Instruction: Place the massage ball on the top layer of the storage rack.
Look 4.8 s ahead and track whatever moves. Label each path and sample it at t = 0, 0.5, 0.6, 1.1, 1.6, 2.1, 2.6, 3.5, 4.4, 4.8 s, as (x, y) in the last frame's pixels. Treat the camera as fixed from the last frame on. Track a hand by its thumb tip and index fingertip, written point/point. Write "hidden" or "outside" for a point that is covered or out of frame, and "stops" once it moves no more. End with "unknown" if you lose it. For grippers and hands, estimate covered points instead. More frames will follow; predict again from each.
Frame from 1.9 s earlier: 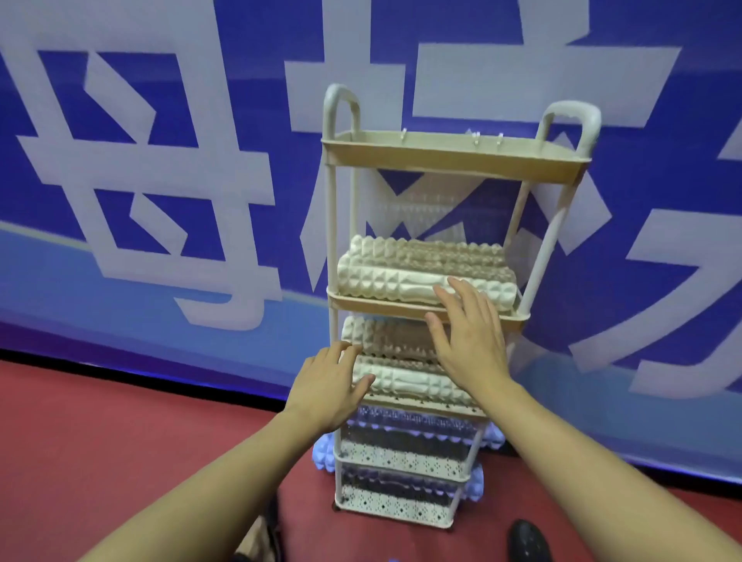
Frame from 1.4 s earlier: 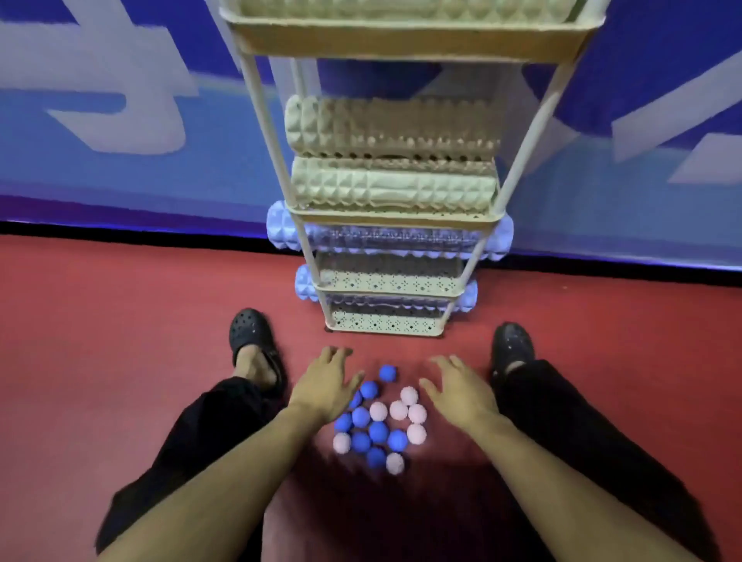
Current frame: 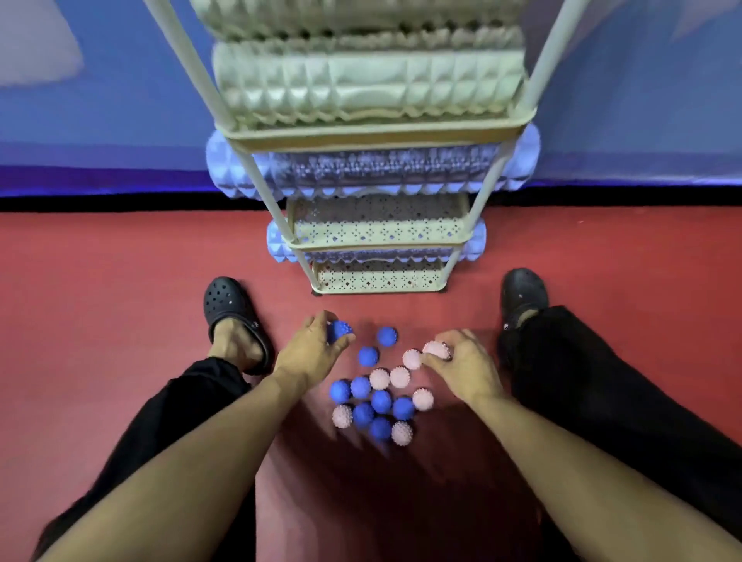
pink spiky massage ball: (436, 351) outside hidden hidden hidden hidden hidden hidden hidden hidden
blue spiky massage ball: (368, 357) (368, 357) (368, 357) (368, 357) (368, 357) (368, 357) (368, 357) (360, 336) hidden hidden
pink spiky massage ball: (413, 359) (413, 359) (413, 359) (413, 359) (413, 359) (413, 359) (413, 359) (420, 339) hidden hidden
left hand: (352, 336)/(336, 324) outside unknown
right hand: (422, 359)/(434, 344) outside unknown

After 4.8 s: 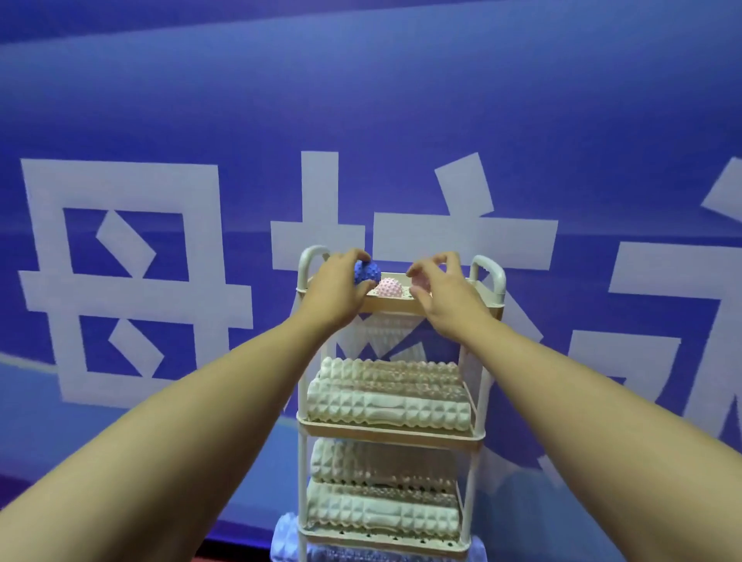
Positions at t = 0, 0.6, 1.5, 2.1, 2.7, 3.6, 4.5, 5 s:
blue spiky massage ball: (366, 272) (375, 289) hidden hidden hidden (373, 288) stops
pink spiky massage ball: (425, 328) (412, 289) hidden hidden hidden (413, 288) stops
blue spiky massage ball: outside outside outside outside outside (376, 408) (350, 282) (348, 288)
pink spiky massage ball: outside outside outside outside outside (436, 421) (422, 332) (416, 292)
left hand: (372, 280)/(367, 260) (372, 286)/(369, 273) outside outside outside (387, 418)/(377, 385) (355, 285)/(346, 276) (358, 499)/(358, 465)
right hand: (412, 286)/(411, 273) (398, 310)/(404, 284) outside outside outside (424, 435)/(435, 397) (398, 307)/(404, 279) (387, 512)/(393, 471)

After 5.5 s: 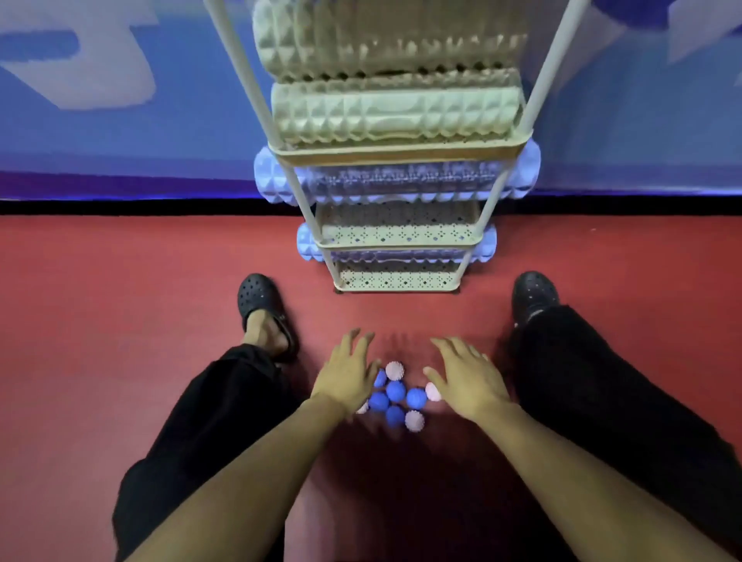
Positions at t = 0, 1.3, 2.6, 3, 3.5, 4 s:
blue spiky massage ball: (379, 378) (371, 346) hidden hidden hidden hidden
pink spiky massage ball: (434, 390) (439, 359) hidden hidden hidden hidden
right hand: (427, 365)/(433, 334) (433, 365)/(437, 349) unknown

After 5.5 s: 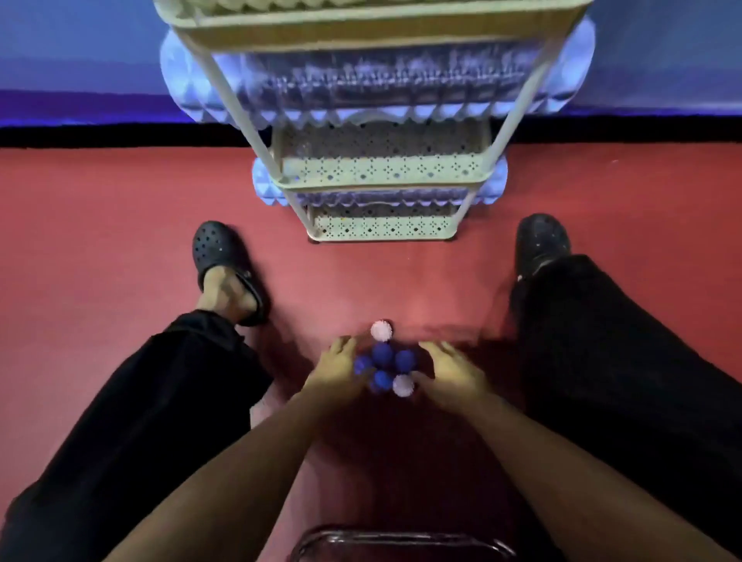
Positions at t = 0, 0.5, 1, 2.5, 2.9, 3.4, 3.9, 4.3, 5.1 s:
blue spiky massage ball: (363, 365) (365, 368) (354, 339) hidden hidden hidden hidden hidden hidden
blue spiky massage ball: (405, 360) (403, 363) (423, 335) hidden hidden hidden hidden hidden hidden
pink spiky massage ball: (403, 385) (397, 387) (416, 363) hidden hidden hidden hidden hidden hidden
left hand: (370, 370)/(360, 338) (370, 375)/(365, 354) (367, 345)/(354, 339) unknown
right hand: (411, 374)/(418, 343) (393, 374)/(407, 358) (412, 351)/(423, 329) unknown

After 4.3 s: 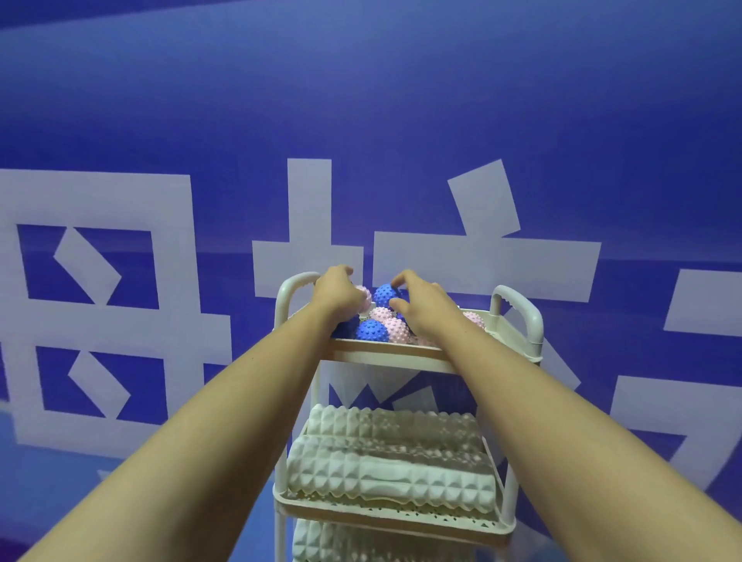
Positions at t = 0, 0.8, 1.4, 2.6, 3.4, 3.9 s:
blue spiky massage ball: (386, 297) (372, 307) (372, 307) hidden hidden hidden
pink spiky massage ball: (362, 298) (343, 303) (325, 308) stops
left hand: (365, 290)/(349, 268) (359, 276)/(353, 262) outside/(340, 560) outside outside outside
right hand: (392, 296)/(394, 288) (390, 269)/(397, 266) outside outside outside outside

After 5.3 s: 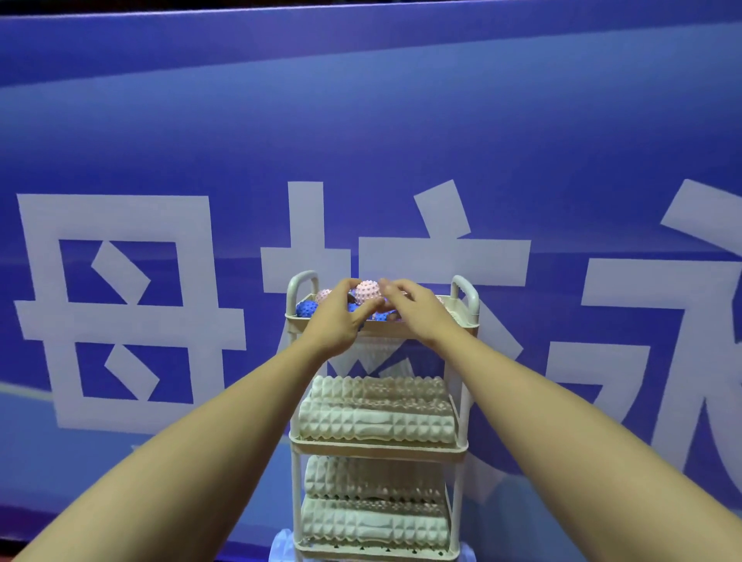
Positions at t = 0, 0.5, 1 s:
pink spiky massage ball: (368, 292) (426, 305) hidden
blue spiky massage ball: (354, 308) (361, 303) (404, 278)
left hand: (379, 295)/(366, 286) (354, 288)/(362, 292) (376, 269)/(366, 271)
right hand: (378, 283)/(378, 294) (416, 305)/(426, 295) (397, 285)/(410, 270)

